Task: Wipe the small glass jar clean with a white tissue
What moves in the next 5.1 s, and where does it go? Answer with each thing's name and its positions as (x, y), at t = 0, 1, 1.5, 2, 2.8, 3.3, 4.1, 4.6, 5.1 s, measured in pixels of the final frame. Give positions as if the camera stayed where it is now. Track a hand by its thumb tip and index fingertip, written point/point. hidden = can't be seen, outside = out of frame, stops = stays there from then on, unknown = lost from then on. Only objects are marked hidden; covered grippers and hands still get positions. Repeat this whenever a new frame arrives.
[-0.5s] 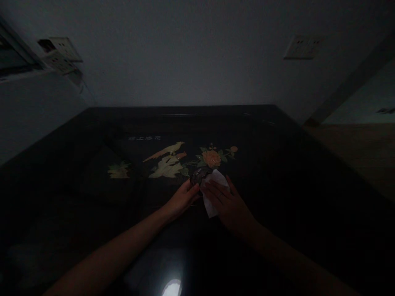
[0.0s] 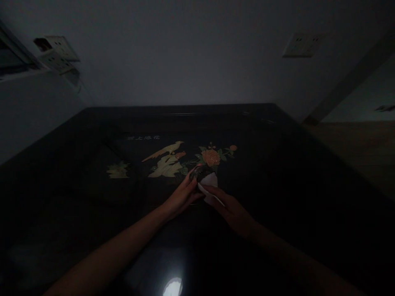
white tissue: (209, 187) (218, 188) (210, 192) (216, 189) (211, 192) (210, 198) (215, 192) stops
left hand: (197, 178)/(200, 167) (204, 190)/(208, 174) (202, 187)/(205, 176) (196, 179)/(205, 174) (196, 179)/(205, 175) (201, 189)/(205, 177) (199, 182)/(207, 176) (196, 180)/(205, 177) (199, 182)/(206, 176)
right hand: (210, 200)/(200, 187) (219, 197)/(204, 189) (213, 207)/(198, 188) (215, 200)/(203, 190) (213, 199)/(200, 189) (210, 206)/(200, 190) (213, 198)/(202, 189) (213, 200)/(204, 195) (212, 199)/(200, 189)

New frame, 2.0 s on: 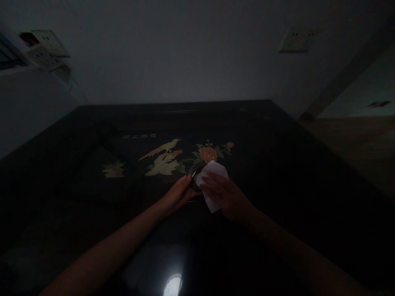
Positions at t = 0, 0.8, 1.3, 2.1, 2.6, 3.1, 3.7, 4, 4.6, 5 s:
white tissue: (213, 185) (208, 189) (207, 194) (212, 188) (210, 193) (210, 191) (207, 193) (209, 191) (208, 194) (207, 195)
left hand: (192, 176)/(202, 170) (193, 176)/(202, 171) (198, 186)/(202, 174) (195, 179)/(204, 172) (192, 177)/(202, 173) (196, 179)/(203, 173) (197, 181)/(197, 168) (196, 179)/(201, 171) (197, 182)/(201, 170) (196, 183)/(199, 170)

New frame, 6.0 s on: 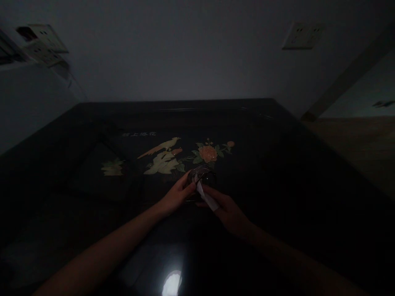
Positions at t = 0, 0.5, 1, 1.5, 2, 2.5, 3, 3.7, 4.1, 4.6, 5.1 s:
right hand: (208, 204)/(195, 185) (213, 198)/(195, 185) (214, 199)/(197, 186) (206, 205)/(195, 184) (212, 197)/(197, 186) (211, 199)/(194, 186) (205, 203)/(193, 183) (211, 194)/(197, 184) (207, 204)/(194, 182) (210, 201)/(193, 185) (211, 194)/(196, 183)

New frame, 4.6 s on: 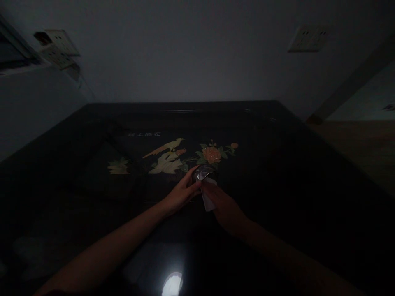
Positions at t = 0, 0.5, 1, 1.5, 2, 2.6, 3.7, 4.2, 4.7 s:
right hand: (213, 202)/(196, 185) (215, 194)/(200, 183) (213, 203)/(196, 184) (206, 201)/(199, 182) (214, 195)/(201, 184) (213, 199)/(198, 185) (215, 193)/(201, 182) (208, 201)/(201, 182) (214, 195)/(198, 184)

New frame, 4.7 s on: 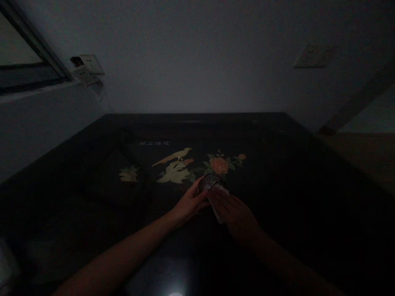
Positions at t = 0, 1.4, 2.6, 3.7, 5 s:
white tissue: (218, 202) (221, 202) (219, 205) (219, 211) (220, 208)
left hand: (209, 190)/(209, 176) (206, 192)/(216, 189) (210, 192)/(214, 183) (210, 196)/(211, 182) (210, 193)/(215, 184)

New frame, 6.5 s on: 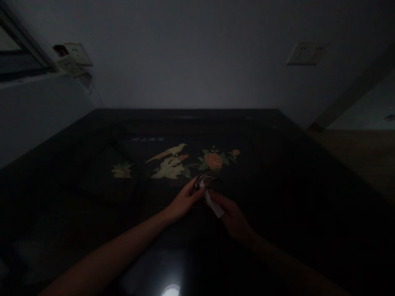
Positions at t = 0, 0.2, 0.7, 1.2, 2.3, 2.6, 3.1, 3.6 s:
white tissue: (214, 203) (212, 202) (214, 196) (218, 201) (212, 197) (212, 194) (218, 192) (214, 198)
left hand: (204, 189)/(207, 177) (204, 187)/(206, 175) (201, 184)/(207, 176) (210, 200)/(208, 190) (204, 189)/(208, 180) (203, 187)/(207, 178) (203, 187)/(210, 179) (206, 190)/(209, 177)
right hand: (215, 206)/(201, 191) (215, 208)/(200, 192) (219, 199)/(204, 190) (220, 206)/(205, 192) (217, 205)/(201, 189) (218, 201)/(201, 189) (219, 198)/(208, 192) (213, 205)/(203, 188)

